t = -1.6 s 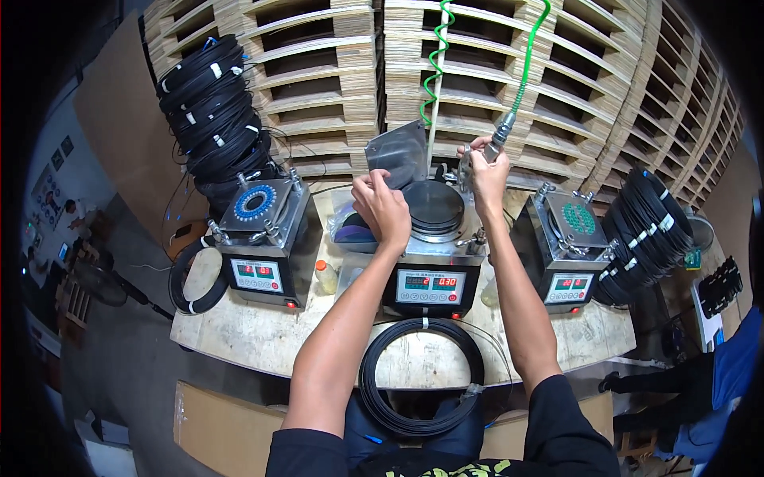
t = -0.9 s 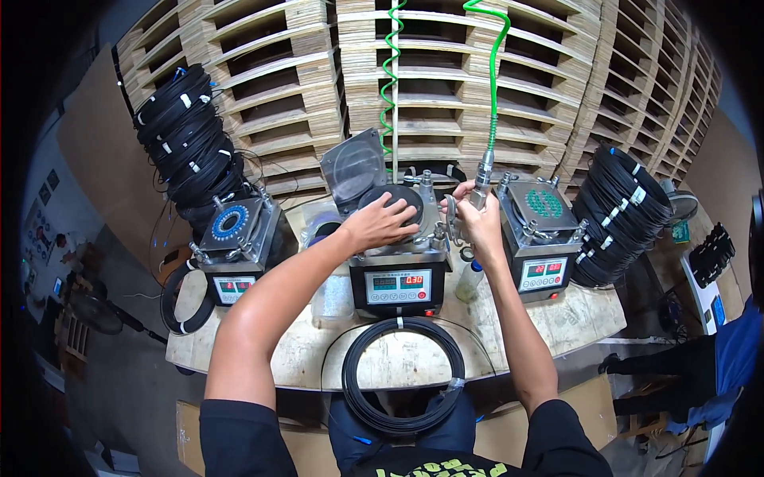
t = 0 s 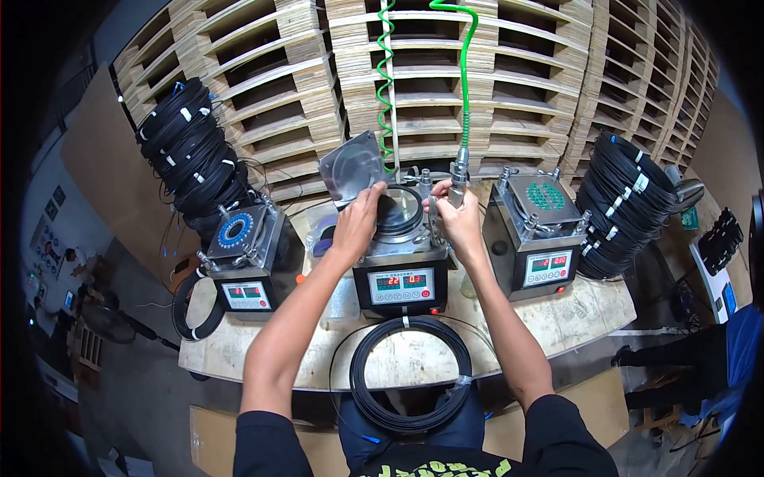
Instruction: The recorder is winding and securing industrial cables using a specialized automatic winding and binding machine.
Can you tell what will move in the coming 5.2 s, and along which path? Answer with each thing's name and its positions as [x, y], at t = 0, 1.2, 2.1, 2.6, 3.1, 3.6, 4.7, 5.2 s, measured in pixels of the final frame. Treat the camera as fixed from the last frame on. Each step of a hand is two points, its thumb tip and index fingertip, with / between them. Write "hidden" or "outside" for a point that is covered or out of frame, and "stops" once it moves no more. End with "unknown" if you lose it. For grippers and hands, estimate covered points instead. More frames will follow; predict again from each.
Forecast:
metal spray gun on green hose: [454, 196] [413, 189] [452, 183] [444, 168] [418, 137] [407, 143] stops
round black polishing pad: [389, 210] [353, 178] [395, 208] [395, 207] stops
clear bottle with blue cap: [469, 285] [469, 285] [469, 285] [469, 285] [469, 285] [469, 285] [418, 201] [385, 203]
left hand: [373, 209]/[381, 184] [359, 199]/[348, 178] [387, 224]/[389, 207] [373, 202]/[371, 199] [344, 206]/[334, 198] [344, 207]/[333, 193] [349, 208]/[333, 193] [350, 210]/[334, 193]
right hand: [437, 199]/[434, 192] [411, 188]/[410, 183] [446, 184]/[441, 176] [433, 168]/[430, 161] [408, 138]/[417, 127] [464, 189]/[456, 172] [439, 217]/[430, 184] [408, 201]/[403, 192]

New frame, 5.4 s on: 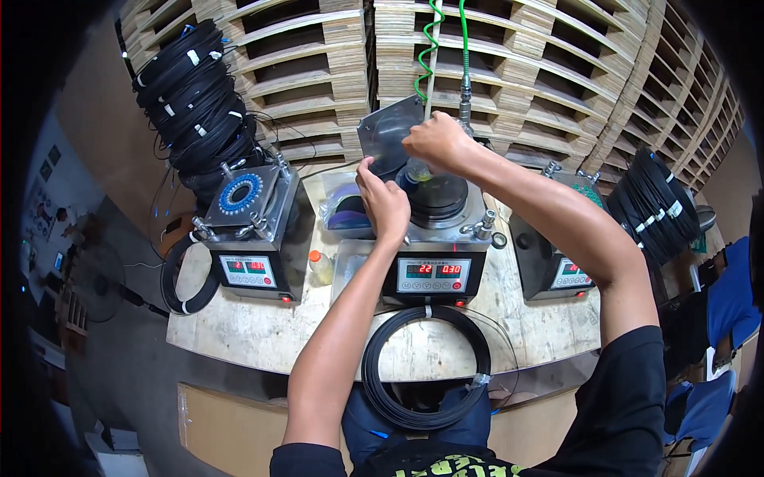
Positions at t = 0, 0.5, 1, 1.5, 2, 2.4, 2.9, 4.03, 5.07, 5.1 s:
square metal fixture plate with green sockets: [392, 134] [389, 134] [393, 135] [395, 134] [392, 135] [392, 136] [391, 140] [438, 171] [431, 185] [432, 185]
clear bottle with blue cap: [417, 171] [440, 186] [456, 162] [485, 178] [506, 271] stops
left hand: [385, 184]/[369, 161] [382, 184]/[365, 159] [384, 185]/[367, 159] [383, 184]/[367, 157] [375, 180]/[359, 157] [374, 182]/[357, 159] [382, 184]/[368, 163] [393, 171]/[390, 172] [386, 185]/[384, 177] [387, 185]/[385, 178]
right hand: [428, 155]/[426, 153] [460, 181]/[446, 164] [472, 167]/[464, 149] [479, 200]/[486, 171] [494, 272]/[512, 253] [512, 231]/[522, 216] [374, 92]/[382, 107] [466, 170]/[468, 158] [462, 184]/[465, 176] [462, 184]/[466, 176]

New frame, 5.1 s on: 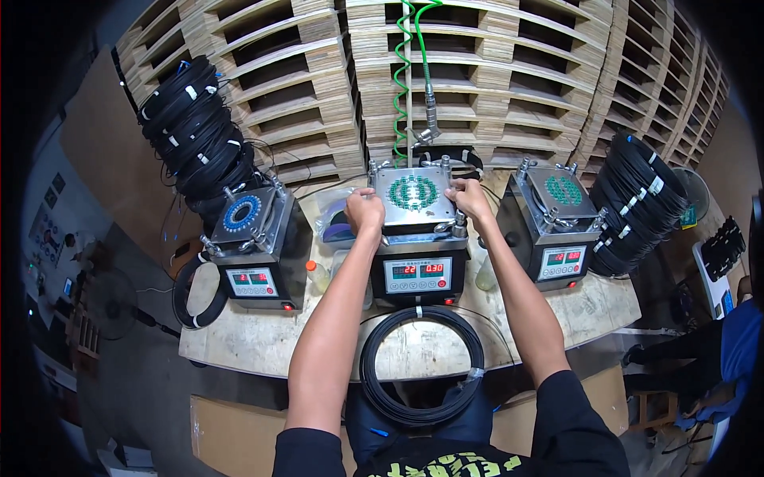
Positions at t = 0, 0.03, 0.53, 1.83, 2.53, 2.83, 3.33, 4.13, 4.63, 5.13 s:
black cable coil with blue connectors: [421, 366] [421, 366] [421, 366] [421, 367] [425, 372] [422, 366] [423, 367] [373, 386] [226, 265] [239, 259]
left hand: [373, 198]/[371, 191] [374, 198]/[372, 192] [375, 193]/[369, 188] [349, 367]/[356, 359] [377, 375]/[370, 372] [380, 350]/[366, 333] [375, 367]/[363, 348] [322, 394]/[309, 376] [183, 270]/[174, 251] [212, 273]/[202, 255]
right hand: [444, 191]/[447, 184] [444, 191]/[448, 183] [450, 190]/[452, 186] [496, 344]/[482, 342] [469, 348]/[481, 344] [468, 345]/[478, 328] [470, 359]/[482, 333] [429, 370]/[431, 340] [277, 245]/[286, 215] [292, 264]/[297, 233]

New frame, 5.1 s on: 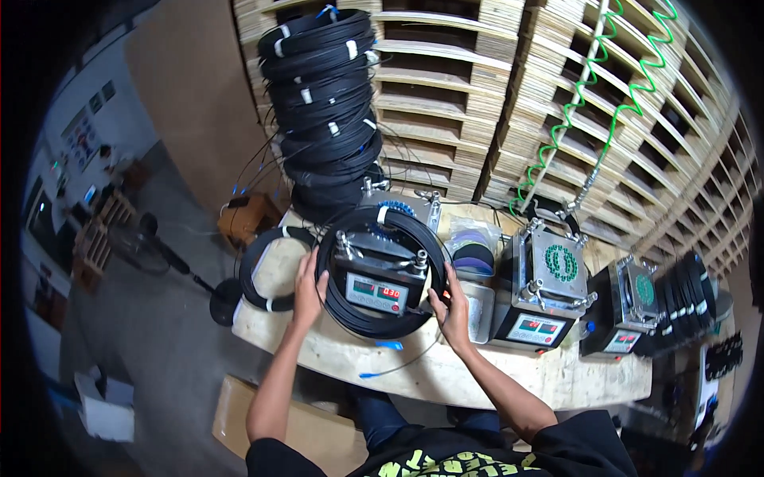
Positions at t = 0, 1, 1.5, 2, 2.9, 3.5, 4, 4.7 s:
left hand: [326, 270]/[317, 247] [322, 350]/[328, 345] [370, 277]/[387, 277] [374, 289]/[387, 288] [377, 180]/[382, 174] [385, 191]/[388, 186] [382, 196]/[386, 190] [389, 199]/[389, 194]
right hand: [434, 290]/[450, 263] [385, 354]/[386, 334] [375, 298]/[376, 286] [382, 268]/[392, 262] [427, 201]/[425, 193] [415, 206]/[413, 202] [407, 206]/[407, 199] [423, 220]/[414, 203]

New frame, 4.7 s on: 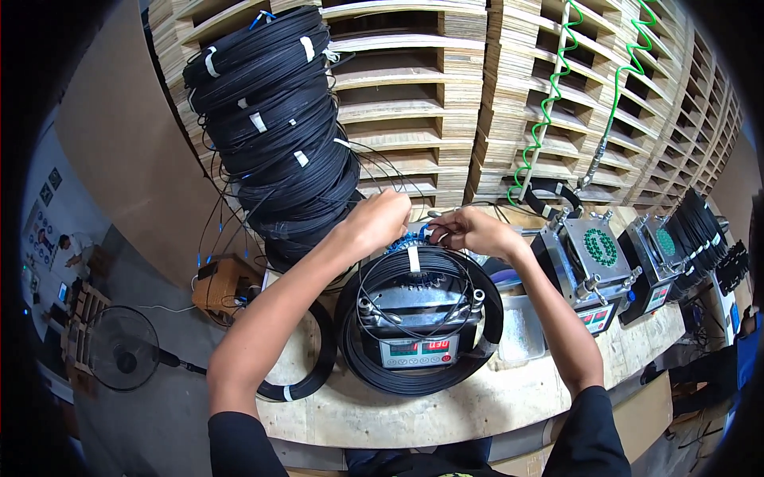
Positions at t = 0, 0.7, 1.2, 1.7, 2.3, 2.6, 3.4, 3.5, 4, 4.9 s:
left hand: [400, 232]/[398, 225] [399, 226]/[404, 225] [407, 231]/[406, 222] [407, 235]/[405, 227] [411, 222]/[408, 208] [417, 217]/[412, 208] [421, 213]/[418, 217] [422, 213]/[419, 217] [423, 218]/[418, 217] [398, 193]/[405, 192]
right hand: [449, 246]/[429, 227] [448, 247]/[430, 228] [444, 246]/[430, 231] [442, 241]/[431, 230] [464, 210]/[453, 209] [435, 208]/[447, 201] [466, 201]/[461, 194] [468, 203]/[462, 190] [467, 196]/[460, 189] [457, 207]/[470, 193]

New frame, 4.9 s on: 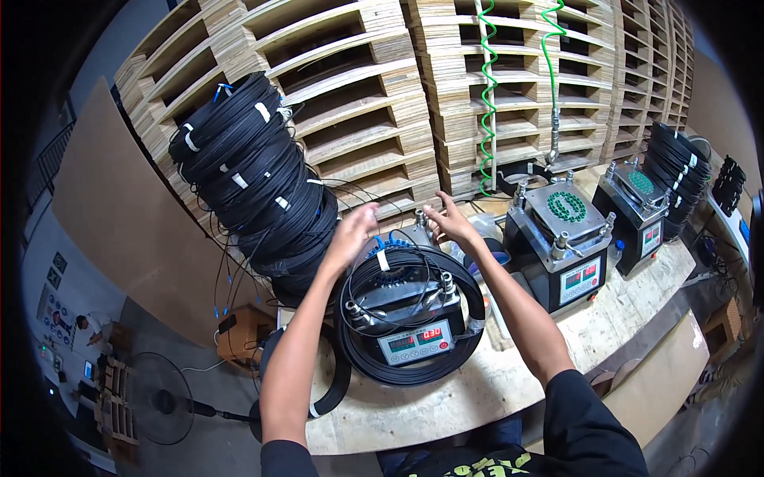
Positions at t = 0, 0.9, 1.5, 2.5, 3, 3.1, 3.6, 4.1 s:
left hand: [359, 211]/[369, 209] [339, 221]/[335, 216] [331, 225]/[343, 232] [342, 245]/[333, 230] [384, 336]/[375, 314] [386, 336]/[373, 312] [357, 325]/[350, 319] [349, 329]/[335, 326]
right hand: [417, 210]/[430, 194] [422, 233]/[426, 207] [427, 231]/[432, 205] [419, 230]/[424, 207] stops

